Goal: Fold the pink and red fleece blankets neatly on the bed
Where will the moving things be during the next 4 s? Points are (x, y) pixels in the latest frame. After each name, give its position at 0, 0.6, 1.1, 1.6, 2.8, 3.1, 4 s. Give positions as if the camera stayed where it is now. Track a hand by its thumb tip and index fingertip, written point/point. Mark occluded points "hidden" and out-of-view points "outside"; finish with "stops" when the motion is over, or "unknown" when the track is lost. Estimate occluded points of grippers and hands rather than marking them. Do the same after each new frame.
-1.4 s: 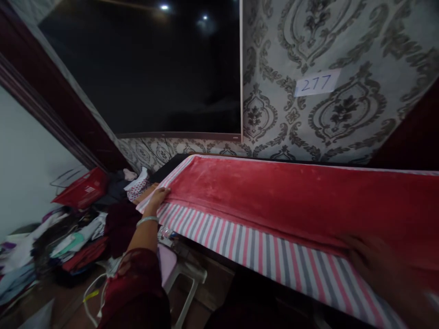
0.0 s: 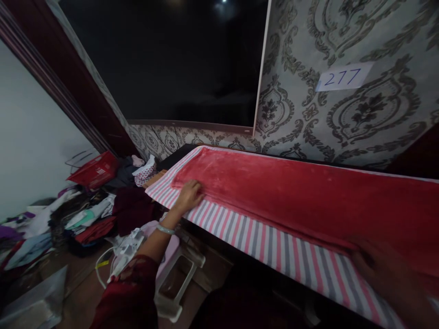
red fleece blanket: (336, 201) (340, 202) (321, 202) (326, 200) (304, 203) (304, 203) (305, 206)
left hand: (201, 191)/(203, 187) (204, 194)/(210, 193) (176, 180)/(177, 178) (178, 178)/(176, 180) (202, 151)/(198, 154) (199, 150)/(195, 153) (203, 150)/(199, 149)
right hand: (351, 248)/(346, 242) (353, 249)/(348, 243) (324, 226)/(315, 218) (305, 224)/(297, 214) (295, 188)/(292, 180) stops

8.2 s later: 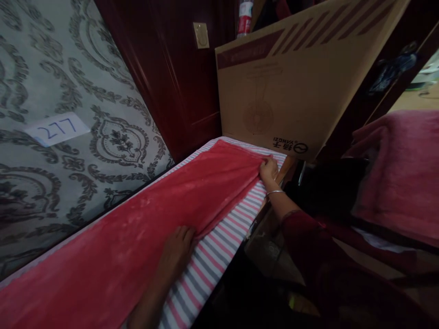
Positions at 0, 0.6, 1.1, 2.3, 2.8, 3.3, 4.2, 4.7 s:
red fleece blanket: (154, 228) (154, 226) (150, 233) (158, 231) (164, 230) (157, 245) (158, 246) (151, 248)
left hand: (196, 239)/(197, 233) (202, 225)/(207, 219) (205, 229)/(212, 225) (148, 299)/(149, 286) outside (161, 208)/(155, 196) (169, 212)/(164, 203) (168, 213)/(165, 203)
right hand: (264, 163)/(262, 159) (266, 163)/(263, 159) (269, 164)/(267, 158) (257, 170)/(256, 167) unknown

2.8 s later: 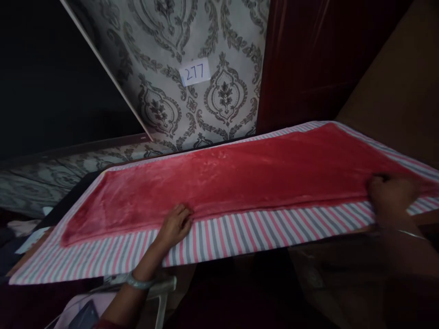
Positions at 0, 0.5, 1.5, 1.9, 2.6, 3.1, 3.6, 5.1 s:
red fleece blanket: (219, 180) (214, 185) (217, 182) (212, 180) (218, 181) (219, 180) (219, 180) (232, 174)
left hand: (191, 216)/(193, 217) (235, 160)/(233, 148) (235, 168)/(233, 159) (234, 168)/(234, 159) (235, 167)/(233, 156) (237, 163)/(234, 154) (239, 160)/(234, 152) (273, 198)/(274, 199)

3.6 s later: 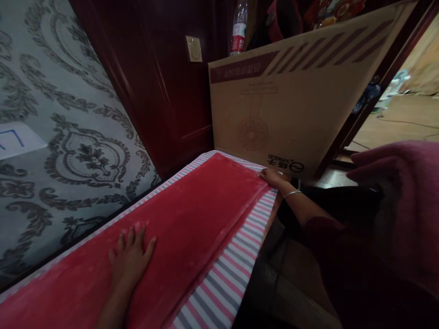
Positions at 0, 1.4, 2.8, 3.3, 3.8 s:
red fleece blanket: (134, 279) (143, 271) outside outside outside
left hand: (150, 236)/(143, 226) (204, 266)/(206, 264) outside unknown
right hand: (256, 176)/(260, 178) (265, 179)/(265, 177) (159, 296)/(148, 274) (161, 325)/(141, 306) (164, 321)/(136, 315)

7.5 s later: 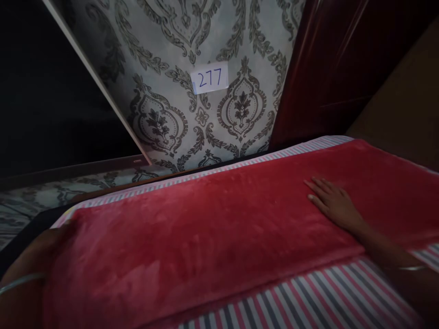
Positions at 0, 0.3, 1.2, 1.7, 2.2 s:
right hand: (309, 195)/(304, 182) (309, 194)/(303, 182) (305, 191)/(301, 179) (270, 212)/(263, 193) (320, 191)/(314, 179)

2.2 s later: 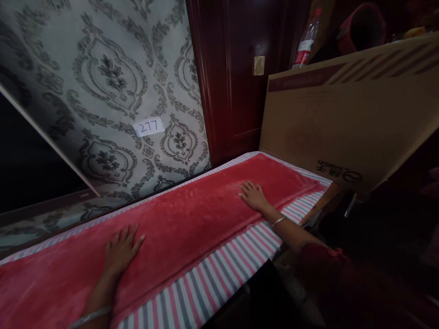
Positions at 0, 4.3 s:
left hand: (139, 236)/(136, 225) (79, 294)/(77, 277)

